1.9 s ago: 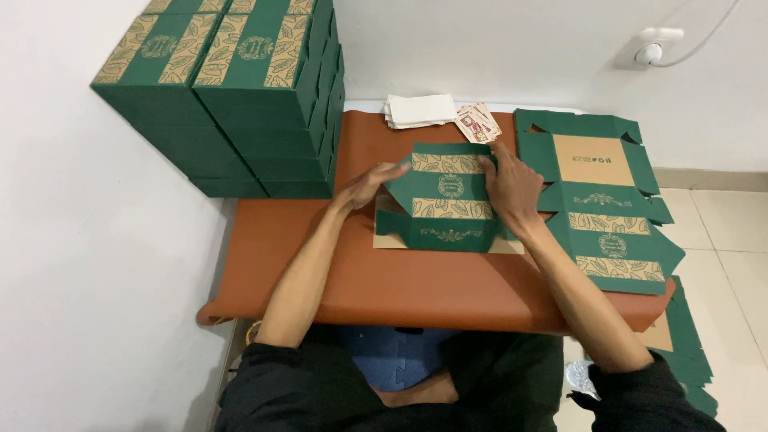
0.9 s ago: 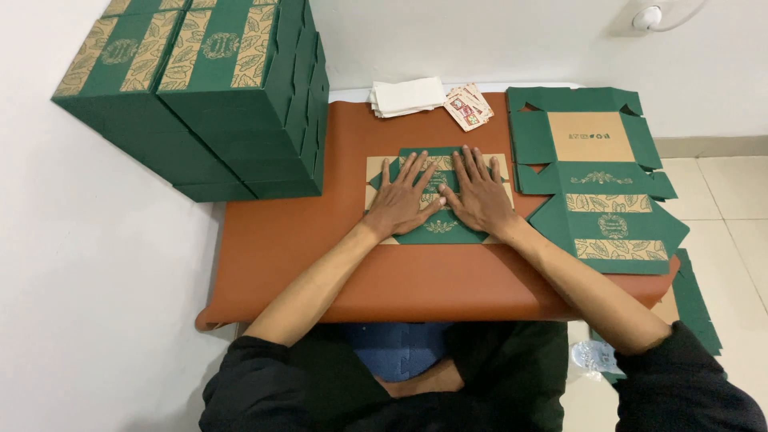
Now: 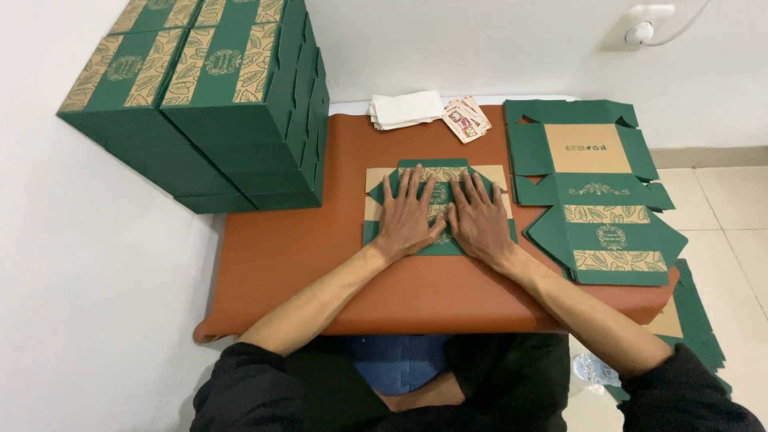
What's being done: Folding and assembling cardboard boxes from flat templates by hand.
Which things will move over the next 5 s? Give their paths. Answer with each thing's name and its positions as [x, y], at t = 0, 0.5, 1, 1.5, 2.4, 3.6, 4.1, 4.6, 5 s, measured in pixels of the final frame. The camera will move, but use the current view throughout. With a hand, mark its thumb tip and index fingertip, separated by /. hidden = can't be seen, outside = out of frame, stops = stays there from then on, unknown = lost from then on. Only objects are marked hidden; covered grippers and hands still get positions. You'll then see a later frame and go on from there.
green cardboard box: [438, 209] [434, 204] [435, 188] [437, 191] [436, 207] [432, 203] [421, 217] [420, 212] [425, 234]
left hand: [440, 214]/[434, 177] [411, 214]/[398, 150] [406, 184]/[380, 114] [402, 189]/[391, 198] [421, 211]/[408, 211] [423, 215]/[427, 203] [412, 226]/[415, 205] [397, 196]/[391, 163] [421, 237]/[431, 184]
right hand: [451, 201]/[451, 176] [444, 193]/[459, 164] [467, 179]/[491, 131] [468, 186]/[483, 194] [442, 213]/[441, 204] [426, 177]/[427, 157] [445, 247]/[464, 229] [460, 254]/[463, 238] [436, 275]/[444, 270]

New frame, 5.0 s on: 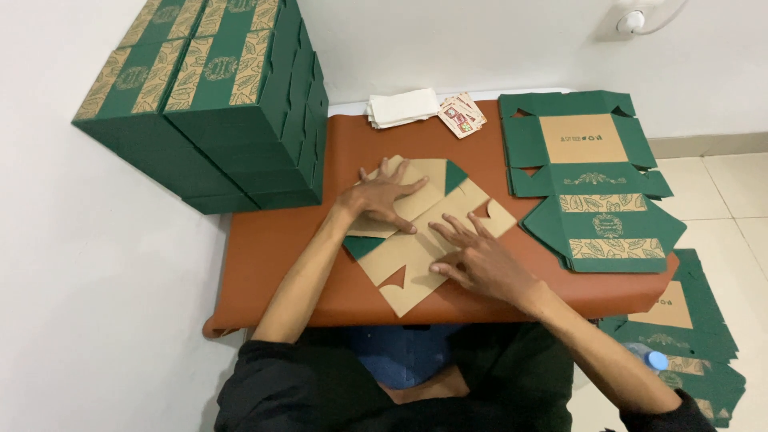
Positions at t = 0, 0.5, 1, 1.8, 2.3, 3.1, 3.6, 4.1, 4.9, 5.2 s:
green cardboard box: [420, 230] [420, 222] [409, 208] [407, 199] [387, 199] [417, 198] [416, 196] [413, 198] [412, 188] [414, 180]
left hand: [416, 234]/[426, 181] [407, 218]/[426, 196] [396, 157]/[407, 152] [440, 265]/[440, 231] [404, 223]/[399, 220] [381, 226]/[367, 235] [406, 210]/[402, 221] [416, 218]/[403, 243] [404, 235]/[414, 232] [409, 213]/[397, 208]
right hand: [431, 270]/[440, 265] [438, 197]/[438, 177] [459, 167]/[471, 164] [480, 216]/[491, 227] [449, 260]/[441, 241] [432, 243]/[461, 241] [426, 240]/[455, 243] [439, 226]/[449, 240] [453, 227]/[455, 230] [440, 201]/[428, 193]

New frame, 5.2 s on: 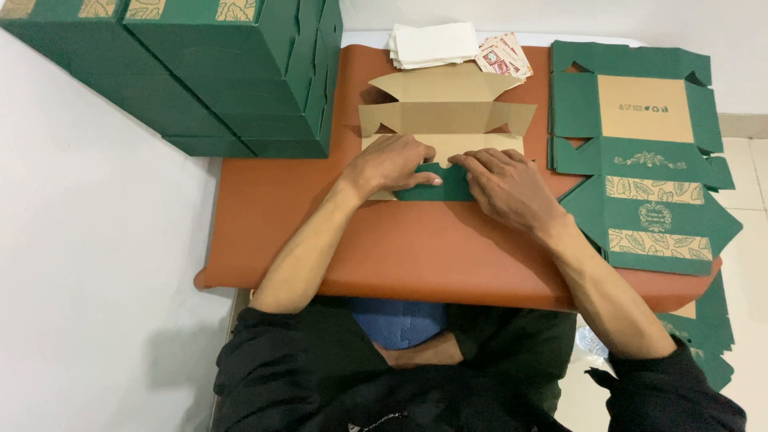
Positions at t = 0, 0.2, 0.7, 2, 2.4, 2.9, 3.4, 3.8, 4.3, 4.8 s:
green cardboard box: [444, 142] [442, 140] [437, 137] [447, 173] [445, 172] [442, 173] [446, 171] [446, 172] [434, 193] [448, 181]
left hand: [432, 178]/[419, 170] [431, 175]/[410, 163] [430, 180]/[401, 165] [413, 223]/[448, 183] [421, 216]/[448, 176] [390, 152]/[379, 144] [408, 130]/[393, 139] [424, 182]/[420, 161] [427, 183]/[396, 191] [411, 154]/[403, 147]
right hand: [472, 170]/[459, 159] [465, 166]/[460, 151] [446, 182]/[447, 143] [500, 137]/[506, 139] [495, 141]/[483, 122] [458, 177]/[457, 165] [452, 184]/[455, 166] [450, 186]/[459, 168] [491, 137]/[512, 100] [510, 136]/[504, 126]

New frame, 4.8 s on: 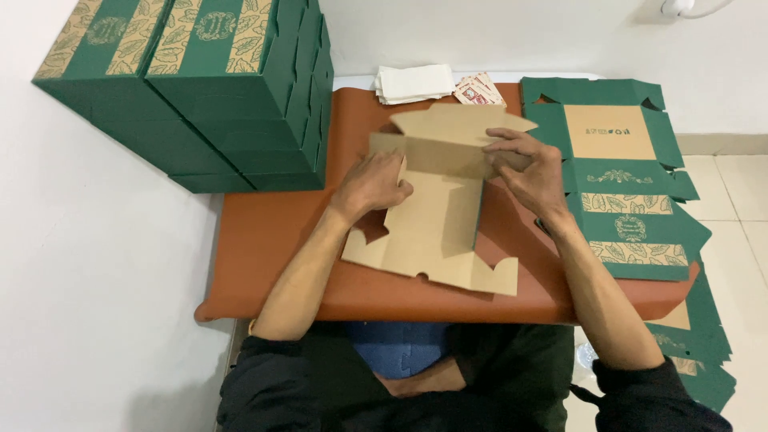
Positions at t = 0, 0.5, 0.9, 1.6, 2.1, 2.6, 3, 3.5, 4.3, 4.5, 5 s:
green cardboard box: [437, 202] [502, 154] [499, 150] [483, 157] [482, 158] [483, 156] [481, 157] [458, 145] stops
left hand: [400, 179]/[393, 173] [416, 186]/[442, 152] [437, 225]/[456, 194] [434, 181]/[421, 179] [443, 193]/[433, 185] [449, 198]/[438, 187] [448, 192]/[445, 183] [432, 176]/[429, 171] [437, 186]/[438, 176] [438, 185]/[439, 174] [438, 188]/[435, 183]
right hand: [490, 157]/[484, 149] [570, 145]/[554, 131] [514, 178]/[511, 174] [462, 186]/[456, 175] [459, 189]/[456, 184] [464, 193]/[461, 184] [468, 185]/[464, 183] [532, 203]/[493, 169] [479, 177]/[496, 176] [473, 184]/[485, 174] [464, 190]/[471, 176]

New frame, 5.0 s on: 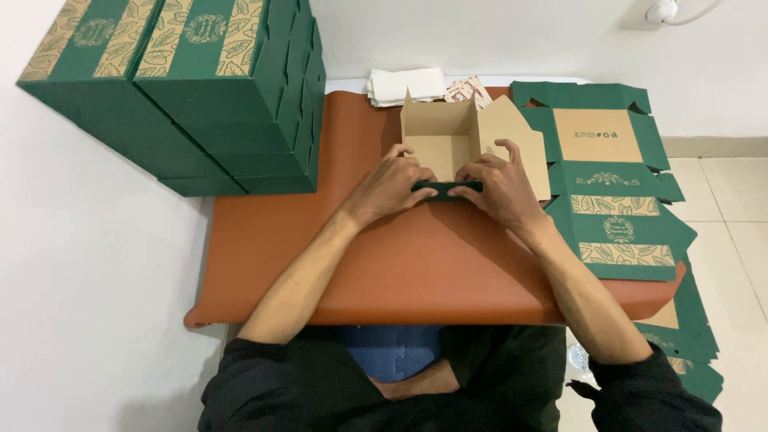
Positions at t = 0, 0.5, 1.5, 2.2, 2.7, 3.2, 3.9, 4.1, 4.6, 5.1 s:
green cardboard box: [454, 151] [444, 164] [434, 169] [428, 148] [429, 148] [428, 149] [425, 149] [424, 148] [424, 148] [439, 183]
left hand: [429, 192]/[426, 187] [435, 191]/[430, 185] [423, 195]/[430, 188] [423, 190]/[438, 146] [384, 168]/[413, 186] [407, 195]/[402, 194] [416, 177]/[419, 162] [419, 179]/[415, 170] [434, 182]/[431, 182] [417, 215]/[426, 219]
right hand: [455, 194]/[462, 180] [454, 204]/[461, 203] [504, 157]/[478, 166] [455, 184]/[466, 172] [453, 181]/[464, 171] [443, 186]/[462, 179] [442, 192]/[454, 173] [442, 190]/[453, 173] [438, 187]/[450, 173] [488, 154]/[476, 131]

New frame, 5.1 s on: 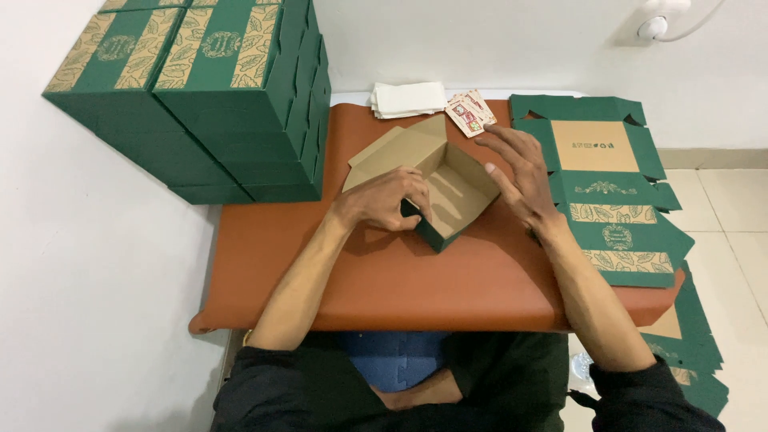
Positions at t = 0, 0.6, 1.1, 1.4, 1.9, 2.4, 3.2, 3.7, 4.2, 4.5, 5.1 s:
green cardboard box: [439, 190] [433, 192] [433, 189] [432, 187] [431, 190] [430, 188] [428, 188] [430, 191] [429, 174] [438, 155] [441, 165]
small red printed card: [468, 115] [468, 115] [458, 105] [470, 84] [408, 221] [408, 221] [408, 221] [408, 221] [408, 221] [408, 221] hidden
white folded napkin: [409, 97] [409, 97] [409, 97] [409, 97] [409, 97] [398, 93] [423, 64] [423, 202] stops
left hand: [419, 221]/[427, 224] [414, 193]/[401, 200] [408, 171]/[387, 178] [405, 162]/[390, 174] [399, 157]/[382, 169] [387, 149]/[376, 165] [385, 146]/[375, 165] [380, 139]/[354, 146] [365, 125]/[372, 104] [386, 122]/[364, 87] [393, 134]/[402, 120]
right hand: [487, 161]/[475, 140] [506, 129]/[501, 124] [467, 128]/[472, 119] [503, 96]/[506, 111] [442, 174]/[450, 170] [427, 106]/[421, 97] [442, 97]/[450, 89] [460, 139]/[459, 131] [472, 130]/[482, 105] [483, 123]/[499, 112] [492, 128]/[481, 115]

